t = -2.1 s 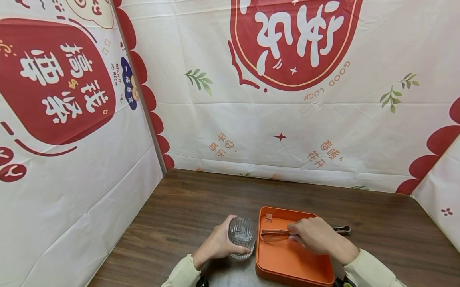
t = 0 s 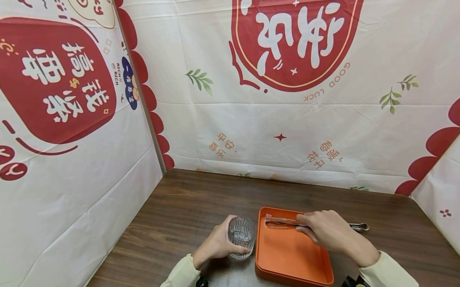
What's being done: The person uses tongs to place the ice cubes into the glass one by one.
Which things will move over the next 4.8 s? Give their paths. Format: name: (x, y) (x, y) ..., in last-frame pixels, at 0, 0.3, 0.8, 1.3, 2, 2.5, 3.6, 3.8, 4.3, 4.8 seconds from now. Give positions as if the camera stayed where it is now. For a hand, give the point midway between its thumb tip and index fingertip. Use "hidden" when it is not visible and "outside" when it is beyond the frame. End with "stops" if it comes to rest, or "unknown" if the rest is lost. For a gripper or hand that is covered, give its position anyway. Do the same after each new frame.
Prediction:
metal tongs: (293, 222) (293, 221) (294, 215) (287, 212) (279, 212) (276, 213) (281, 220) (283, 221) (286, 222) (289, 224)
clear ice cube: (268, 222) (267, 221) (265, 215) (258, 212) (249, 211) (245, 213) hidden hidden hidden hidden
right hand: (308, 230) (308, 229) (308, 223) (302, 219) (293, 219) (290, 221) (290, 218) (293, 217) (297, 218) (298, 220)

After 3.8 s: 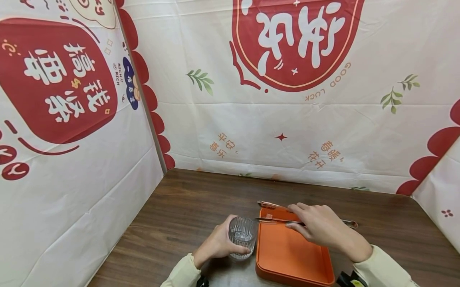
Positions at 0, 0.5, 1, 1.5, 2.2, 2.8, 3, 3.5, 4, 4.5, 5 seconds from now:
clear ice cube: (269, 217) (269, 217) (269, 217) (269, 217) (269, 217) (269, 217) (269, 217) (267, 223) (266, 226) stops
right hand: (293, 217) (298, 218) (299, 220) (300, 221) (300, 225) (298, 226) (297, 227) (298, 231) (299, 234) stops

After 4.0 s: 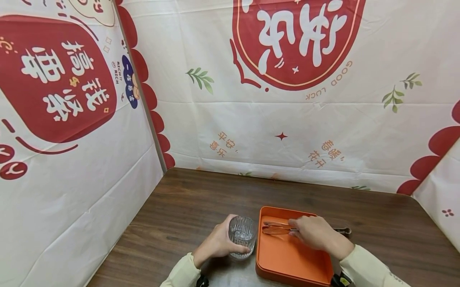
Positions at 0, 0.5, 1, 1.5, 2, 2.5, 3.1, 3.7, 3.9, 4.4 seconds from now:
metal tongs: (286, 228) (286, 228) (285, 229) (285, 229) (285, 228) (285, 229) (289, 222) (294, 213) (294, 213) (288, 211)
clear ice cube: (267, 226) (265, 226) (265, 227) (265, 227) (265, 227) (265, 227) (267, 220) (270, 211) (268, 210) (260, 209)
right hand: (299, 234) (299, 234) (299, 234) (299, 236) (299, 237) (299, 235) (303, 231) (308, 222) (308, 221) (302, 220)

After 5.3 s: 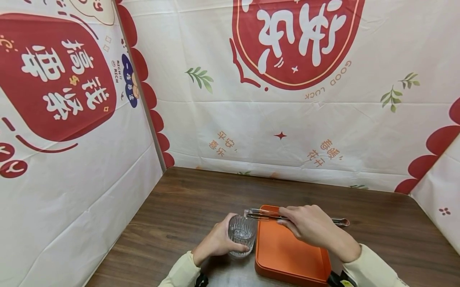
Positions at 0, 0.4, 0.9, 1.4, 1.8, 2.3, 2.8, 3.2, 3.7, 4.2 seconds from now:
metal tongs: (276, 215) (273, 217) (275, 220) (286, 226) (298, 230) (314, 231) (329, 231) (341, 229) (353, 230) (355, 237)
right hand: (289, 223) (286, 225) (286, 224) (298, 225) (307, 228) (321, 226) (337, 225) (349, 224) (363, 228) (363, 234)

